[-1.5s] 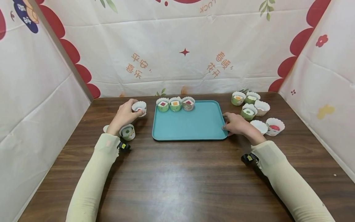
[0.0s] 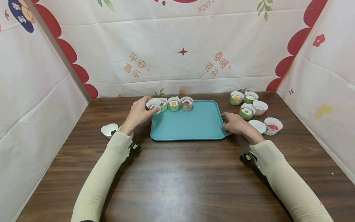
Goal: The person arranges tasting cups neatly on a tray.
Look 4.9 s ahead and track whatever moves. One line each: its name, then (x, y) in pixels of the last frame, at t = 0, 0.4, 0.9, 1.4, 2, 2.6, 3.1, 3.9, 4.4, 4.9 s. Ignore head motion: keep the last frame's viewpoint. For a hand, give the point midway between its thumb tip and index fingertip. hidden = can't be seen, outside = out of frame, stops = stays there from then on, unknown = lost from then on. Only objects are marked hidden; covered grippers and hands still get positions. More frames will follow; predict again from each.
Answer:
white floral paper cup with red-centered sushi: (154, 106) (161, 105) (171, 104) (178, 102) (188, 101) (197, 98) (201, 98) (204, 101) stops
left hand: (162, 103) (169, 102) (179, 102) (187, 101) (196, 97) (205, 96) (208, 97) (211, 99) (208, 100) (207, 101)

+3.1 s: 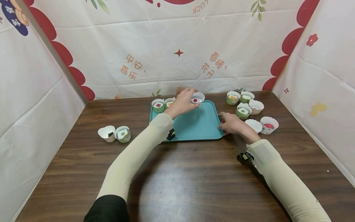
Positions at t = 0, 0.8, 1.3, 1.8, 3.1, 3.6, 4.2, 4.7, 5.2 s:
left hand: (205, 97) (208, 99) (205, 101) (204, 101) (203, 101) (201, 97) (185, 95) (172, 101) (160, 104)

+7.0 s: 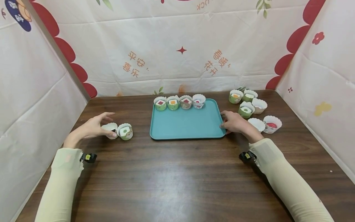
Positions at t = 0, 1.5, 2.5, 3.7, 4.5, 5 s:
cream paper cup with seaweed rice ball: (110, 131) (113, 118) (127, 111) (154, 109) (160, 112) (160, 111)
left hand: (121, 124) (121, 116) (136, 110) (163, 107) (168, 109) (169, 109)

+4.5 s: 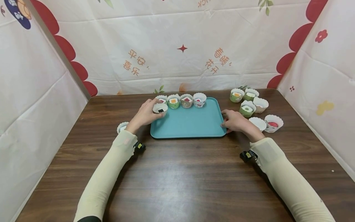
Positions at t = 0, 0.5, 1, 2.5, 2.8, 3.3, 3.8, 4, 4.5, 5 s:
left hand: (169, 108) (170, 108) (169, 108) (165, 108) (162, 107) (154, 106) (146, 111) (144, 113) (139, 117) (137, 123)

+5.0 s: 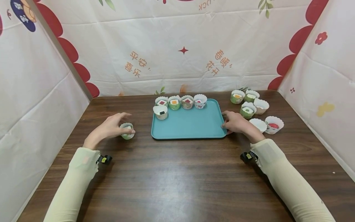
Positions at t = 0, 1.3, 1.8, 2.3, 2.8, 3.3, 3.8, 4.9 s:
green paper cup with green-centered sushi: (127, 131) (127, 130) (129, 127) (132, 124) (135, 120) (139, 117) (146, 113) (163, 106)
left hand: (138, 124) (136, 129) (137, 126) (141, 123) (145, 119) (148, 115) (154, 112) (172, 104)

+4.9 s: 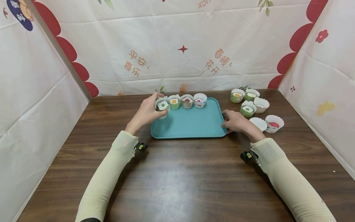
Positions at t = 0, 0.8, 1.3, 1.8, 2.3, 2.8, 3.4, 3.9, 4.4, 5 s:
green paper cup with green-centered sushi: (163, 106) (172, 106) (175, 107) (175, 109) stops
left hand: (172, 103) (180, 103) (182, 105) (182, 107) (183, 109) (183, 110) (183, 109) (183, 109) (178, 105) (165, 105)

